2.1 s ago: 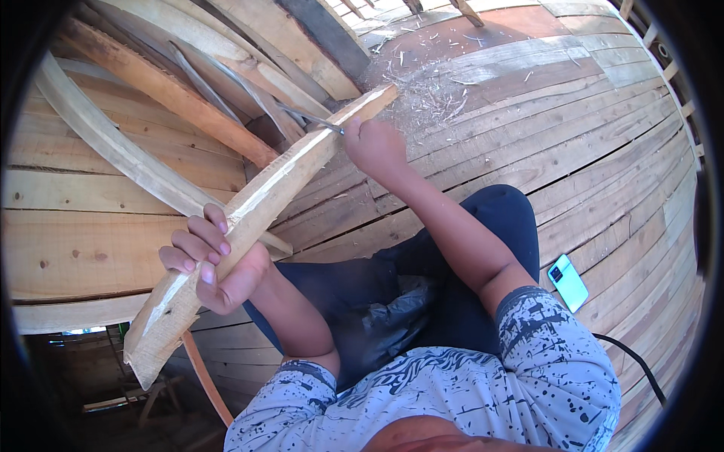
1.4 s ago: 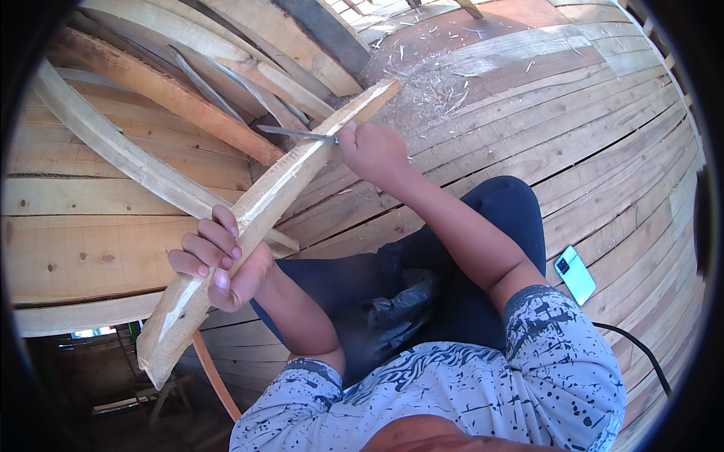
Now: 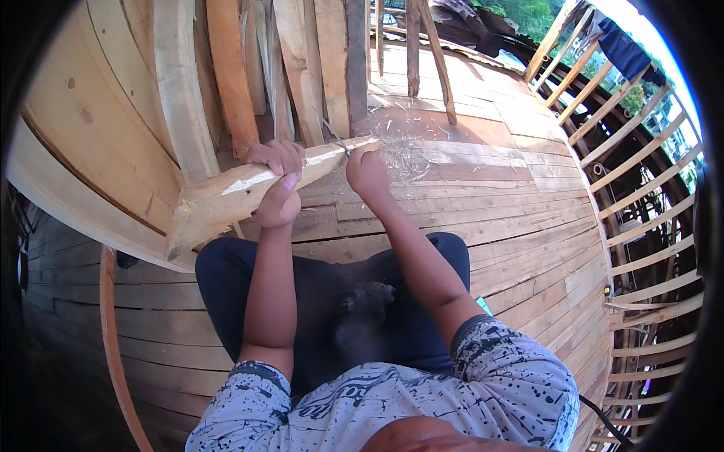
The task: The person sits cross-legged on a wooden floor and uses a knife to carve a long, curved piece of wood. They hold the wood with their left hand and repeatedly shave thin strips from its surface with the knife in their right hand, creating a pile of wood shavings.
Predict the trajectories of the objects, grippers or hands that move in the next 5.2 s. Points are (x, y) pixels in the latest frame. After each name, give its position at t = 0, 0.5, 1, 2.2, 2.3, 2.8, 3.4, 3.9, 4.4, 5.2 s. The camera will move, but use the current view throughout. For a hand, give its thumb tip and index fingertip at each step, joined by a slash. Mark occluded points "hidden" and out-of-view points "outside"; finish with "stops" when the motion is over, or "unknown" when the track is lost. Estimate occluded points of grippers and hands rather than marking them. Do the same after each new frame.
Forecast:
long curved piece of wood: (258, 184) (266, 179) (237, 189) (220, 182) (216, 187) (228, 186) (234, 178) (237, 197) (270, 202) (276, 185)
carving knife: (343, 146) (369, 152) (345, 151) (335, 139) (350, 151) (308, 156) (345, 159) (314, 163) (363, 157) (324, 154)
left hand: (295, 179)/(276, 168) (304, 171)/(287, 160) (265, 184)/(246, 170) (255, 173)/(241, 162) (253, 177)/(239, 166) (250, 172)/(237, 163) (272, 160)/(266, 149) (263, 172)/(250, 165) (298, 186)/(285, 181) (256, 174)/(237, 171)
right hand: (360, 150)/(358, 165) (377, 152)/(376, 169) (355, 151)/(355, 170) (344, 148)/(351, 161) (353, 155)/(361, 168) (316, 160)/(328, 168) (342, 163)/(349, 179) (325, 154)/(327, 188) (375, 157)/(371, 180) (341, 161)/(339, 185)

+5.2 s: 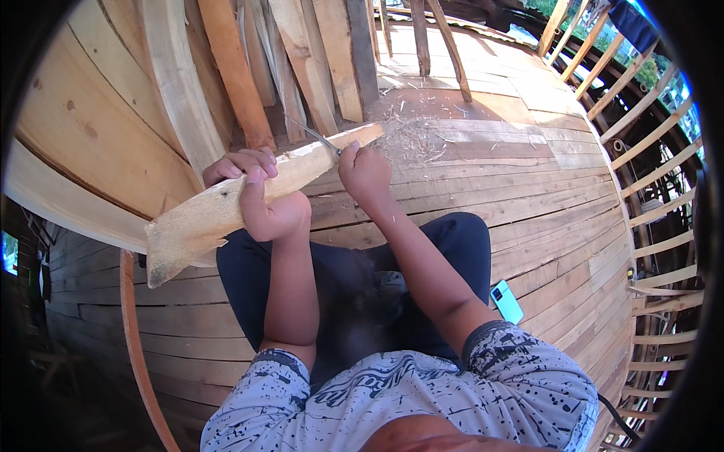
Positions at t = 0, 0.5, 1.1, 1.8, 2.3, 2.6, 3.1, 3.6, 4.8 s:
long curved piece of wood: (275, 181) (256, 199) (265, 198) (280, 204) (314, 181) (319, 158) (321, 153) (308, 154) (313, 96)
carving knife: (328, 144) (349, 145) (368, 143) (370, 147) (371, 139) (361, 141) (356, 138) (357, 137) (370, 119)
left hand: (254, 172)/(235, 171) (292, 181)/(267, 172) (299, 194)/(275, 181) (319, 208)/(295, 195) (324, 206)/(299, 195) (290, 198)/(261, 191) (276, 190)/(250, 185) (262, 183)/(235, 179) (278, 85)/(280, 57)
right hand: (346, 149)/(347, 173) (366, 142)/(370, 166) (383, 140)/(386, 161) (382, 146)/(380, 166) (388, 141)/(382, 162) (379, 142)/(373, 165) (375, 140)/(368, 161) (380, 139)/(381, 153) (373, 131)/(378, 143)

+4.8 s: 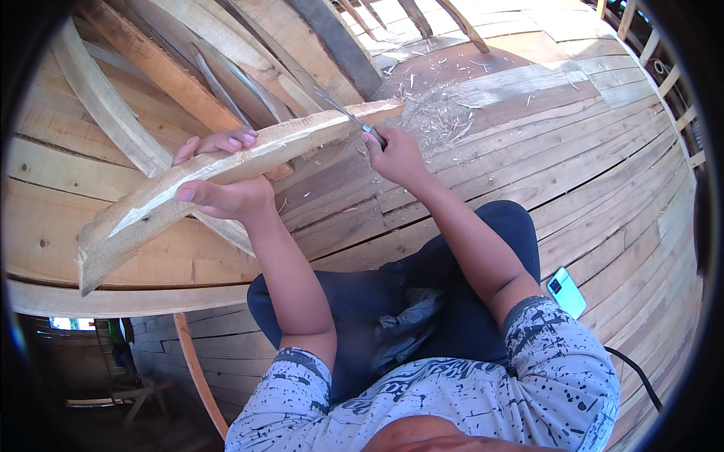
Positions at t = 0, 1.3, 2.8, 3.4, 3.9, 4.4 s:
long curved piece of wood: (232, 169) (248, 178) stops
carving knife: (358, 122) (349, 123) (339, 123) (359, 134) (442, 72) (351, 133)
left hand: (173, 205)/(191, 142) (201, 226)/(225, 170) (203, 230)/(225, 175) (199, 229)/(223, 176) (189, 223)/(217, 177) (200, 226)/(227, 171)
right hand: (365, 134)/(377, 145) (346, 130)/(370, 151) (344, 128)/(368, 152) (356, 119)/(373, 150) (439, 79)/(437, 87) (348, 142)/(359, 152)

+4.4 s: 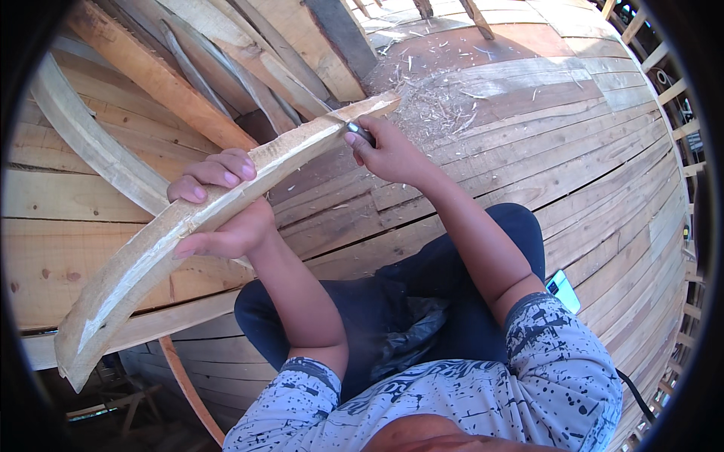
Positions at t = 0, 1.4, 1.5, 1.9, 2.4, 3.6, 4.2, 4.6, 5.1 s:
carving knife: (348, 124) (350, 117) (341, 116) (344, 130) (332, 133) (352, 120) (335, 130) (340, 126) (380, 112)
left hand: (173, 269)/(200, 188) (170, 274)/(197, 195) (166, 269)/(193, 191) (143, 292)/(171, 210) (135, 271)/(167, 203) stops
right hand: (346, 135)/(357, 147) (356, 124)/(363, 142) (350, 126)/(359, 141) (352, 137)/(361, 155) (348, 141)/(359, 155) (360, 130)/(370, 146) (350, 135)/(363, 149) (356, 132)/(369, 147) (388, 117)/(393, 131)

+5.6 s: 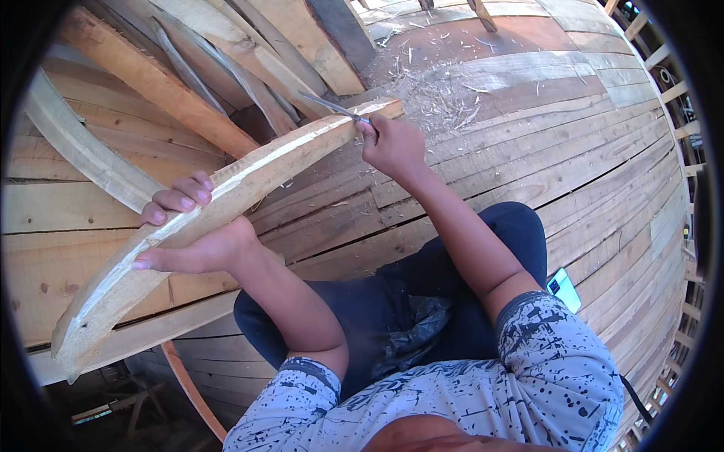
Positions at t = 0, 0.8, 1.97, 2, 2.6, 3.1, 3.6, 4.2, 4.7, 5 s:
carving knife: (351, 114) (355, 108) (358, 115) (358, 115) (365, 118) (365, 112) (371, 106) (365, 99) (376, 116) (384, 118)
left hand: (134, 281)/(161, 217) (136, 282)/(162, 218) (136, 282)/(163, 215) (136, 282)/(164, 215) (135, 283)/(161, 215) (134, 275)/(162, 210) (135, 283)/(162, 215) (141, 294)/(165, 217) (143, 295)/(167, 218) (136, 281)/(160, 213)
right hand: (364, 123)/(375, 131) (365, 116)/(368, 124) (370, 127)/(378, 130) (371, 127)/(378, 130) (375, 134)/(379, 134) (381, 127)/(382, 122) (373, 113)/(386, 122) (372, 108)/(387, 128) (375, 110)/(391, 134) (383, 108)/(399, 133)

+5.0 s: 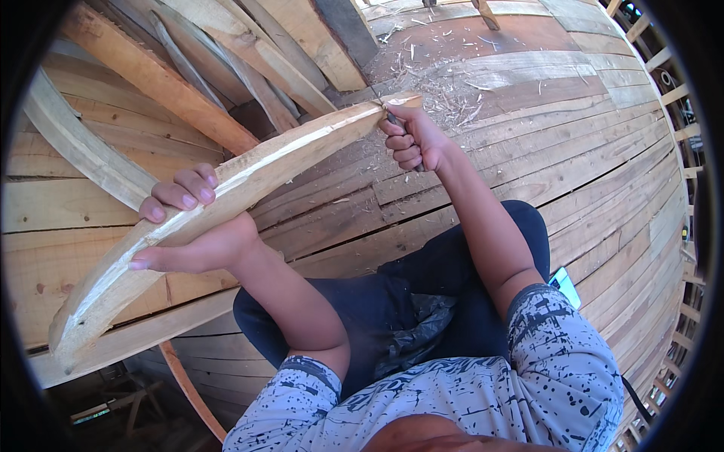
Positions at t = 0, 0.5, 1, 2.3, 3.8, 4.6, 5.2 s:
carving knife: (388, 114) (376, 108) (372, 104) (374, 101) (367, 113) (346, 120) (348, 121)
left hand: (133, 282)/(158, 210) (124, 282)/(149, 219) (124, 281)/(152, 215) (124, 276)/(152, 214) (122, 270)/(150, 211) (128, 292)/(156, 223) (127, 290)/(154, 223)
right hand: (388, 105)/(404, 130) (366, 122)/(398, 142) (377, 110)/(389, 134) (377, 111)/(393, 136) (369, 124)/(383, 147) (365, 125)/(374, 146) (365, 125)/(376, 147)

